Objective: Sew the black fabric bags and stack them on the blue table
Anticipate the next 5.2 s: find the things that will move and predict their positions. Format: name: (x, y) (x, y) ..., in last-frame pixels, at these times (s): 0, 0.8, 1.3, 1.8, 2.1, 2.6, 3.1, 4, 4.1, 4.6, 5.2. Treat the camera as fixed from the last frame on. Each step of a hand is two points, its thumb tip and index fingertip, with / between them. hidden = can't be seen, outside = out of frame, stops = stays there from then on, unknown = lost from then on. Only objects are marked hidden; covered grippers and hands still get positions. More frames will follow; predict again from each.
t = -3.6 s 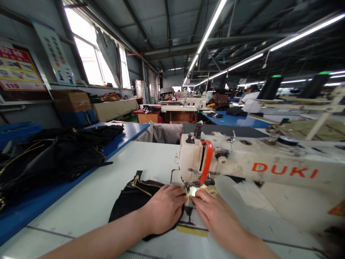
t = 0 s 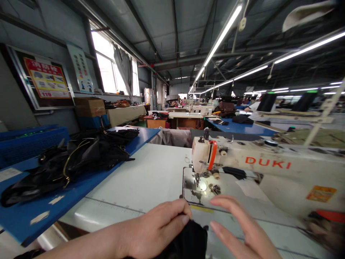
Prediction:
black fabric bag with gold zipper and white labels: (188, 241) (181, 244) (188, 251) (143, 234) (165, 207) (170, 203) (176, 191) (176, 189) (176, 187) stops
left hand: (189, 217)/(188, 230) (174, 230)/(185, 235) (185, 257)/(183, 254) (169, 199)/(168, 204) (190, 190)/(191, 191) (191, 188)/(193, 188) (197, 181)/(201, 176) (194, 177)/(197, 172) (193, 180)/(195, 175) (182, 188)/(180, 186) (177, 196)/(175, 195)

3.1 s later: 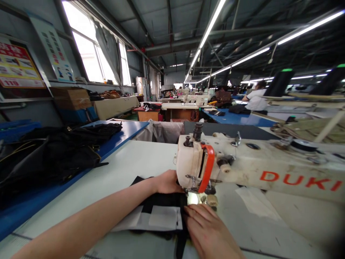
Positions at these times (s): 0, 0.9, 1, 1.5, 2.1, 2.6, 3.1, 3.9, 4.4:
black fabric bag with gold zipper and white labels: (155, 211) (154, 211) (152, 210) (148, 207) (148, 210) (147, 208) (143, 203) (146, 202) (146, 198)
left hand: (186, 193)/(192, 185) (181, 190)/(186, 182) (178, 199)/(181, 190) (161, 213)/(158, 209) (150, 230)/(149, 225) (178, 235)/(181, 229) (175, 209)/(177, 213) (189, 218)/(188, 222) (187, 215)/(185, 221)
right hand: (188, 227)/(183, 224) (195, 228)/(184, 229) (195, 229)/(184, 231) (196, 237)/(181, 233) (197, 238)/(178, 227) (197, 241)/(180, 226) (200, 248)/(185, 242) (198, 250)/(183, 238) (198, 249)/(181, 234)

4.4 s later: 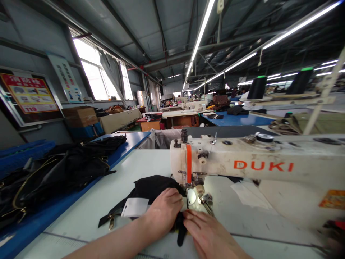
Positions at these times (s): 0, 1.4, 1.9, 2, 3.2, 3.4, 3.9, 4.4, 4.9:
left hand: (184, 208)/(183, 213) (174, 202)/(186, 202) (184, 205)/(190, 204) (185, 207)/(190, 205) (177, 213)/(189, 211) (177, 213)/(189, 210) (176, 209)/(189, 205) stops
right hand: (196, 236)/(180, 225) (196, 222)/(187, 220) (197, 227)/(189, 223) (197, 227)/(190, 224) (197, 210)/(186, 207) (197, 211)/(186, 205) (196, 213)/(187, 213) stops

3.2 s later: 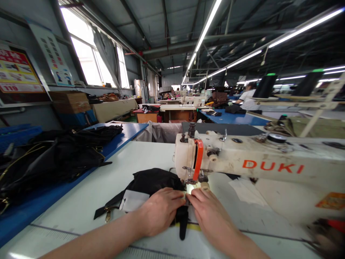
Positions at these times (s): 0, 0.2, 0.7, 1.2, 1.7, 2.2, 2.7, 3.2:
black fabric bag with gold zipper and white labels: (148, 189) (149, 188) (149, 185) (149, 185) (148, 184) (151, 180) stops
left hand: (178, 208)/(190, 206) (177, 208)/(189, 205) (176, 204)/(189, 200) (176, 204)/(189, 203) (175, 204)/(189, 202) (177, 197)/(188, 196) (178, 191)/(186, 191) (177, 192)/(187, 192)
right hand: (197, 205)/(186, 201) (197, 206)/(185, 200) (196, 208)/(187, 207) (198, 212)/(187, 209) (197, 210)/(187, 209) (196, 207)/(186, 205) stops

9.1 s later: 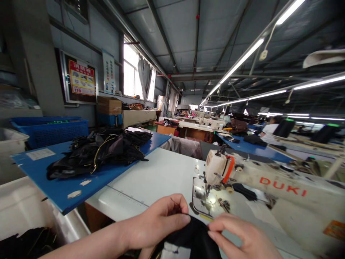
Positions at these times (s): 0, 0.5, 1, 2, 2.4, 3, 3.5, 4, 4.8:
black fabric bag with gold zipper and white labels: (186, 243) (188, 234) (145, 212) (178, 209) (180, 209) (183, 203) (185, 202) (184, 202) (188, 203)
left hand: (196, 218)/(186, 217) (190, 213)/(182, 213) (166, 192)/(165, 193) (206, 203)/(205, 202) (202, 199)/(203, 193) unknown

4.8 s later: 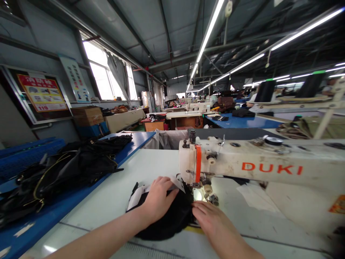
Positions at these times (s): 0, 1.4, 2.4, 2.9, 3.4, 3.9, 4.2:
black fabric bag with gold zipper and white labels: (164, 214) (159, 208) (156, 207) (155, 206) (155, 207) (154, 205) (154, 204)
left hand: (177, 191)/(177, 191) (191, 204)/(189, 204) (192, 205)/(191, 205) (190, 205)/(191, 205) (190, 204)/(192, 205) (189, 206)/(192, 208) (185, 212)/(191, 212)
right hand: (203, 216)/(190, 215) (198, 229)/(188, 225) (201, 222)/(190, 221) (198, 205)/(193, 206) (204, 216)/(194, 217) (204, 222)/(193, 224) (203, 215)/(193, 215)

